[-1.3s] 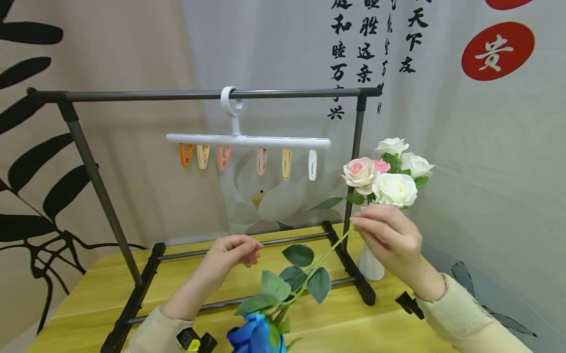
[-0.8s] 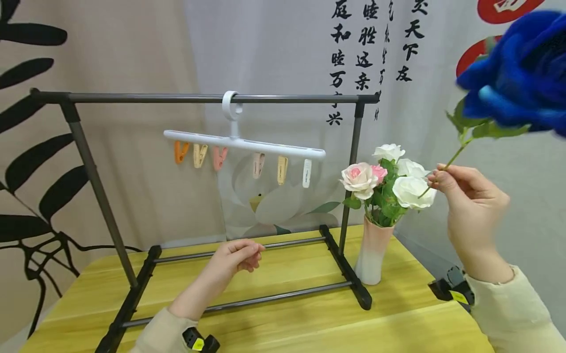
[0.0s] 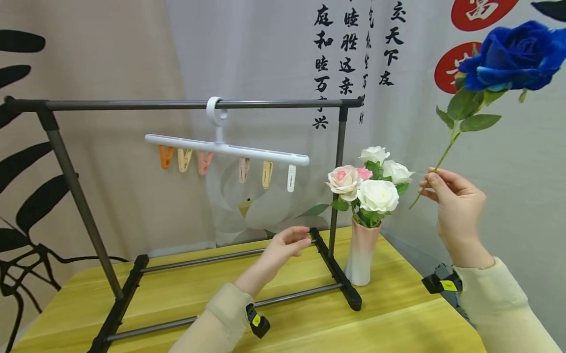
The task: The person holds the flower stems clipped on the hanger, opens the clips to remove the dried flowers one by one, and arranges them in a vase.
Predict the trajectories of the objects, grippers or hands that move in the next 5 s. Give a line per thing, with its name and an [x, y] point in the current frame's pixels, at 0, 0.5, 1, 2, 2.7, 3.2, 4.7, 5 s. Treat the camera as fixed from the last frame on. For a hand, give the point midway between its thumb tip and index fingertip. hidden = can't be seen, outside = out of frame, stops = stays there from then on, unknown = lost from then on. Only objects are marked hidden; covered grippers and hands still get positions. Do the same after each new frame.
blue rose with leafy stem: [482, 91] [462, 104] [454, 113] [438, 120] [428, 128] [430, 166] [428, 191] [421, 200]
left hand: [305, 235] [331, 233] [357, 231] [358, 238] stops
right hand: [422, 172] [408, 180] [400, 185] [392, 187] [389, 189] [383, 207] [381, 220] [376, 223]

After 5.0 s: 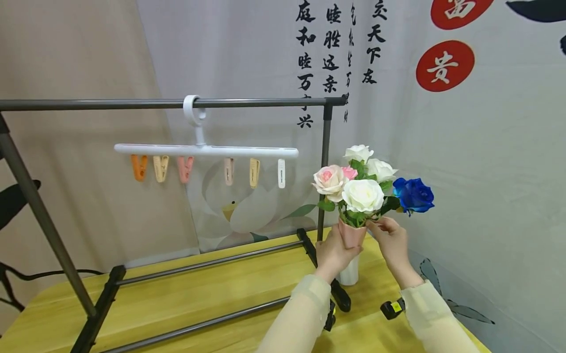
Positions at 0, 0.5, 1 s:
blue rose with leafy stem: [407, 198] [401, 194] [395, 194]

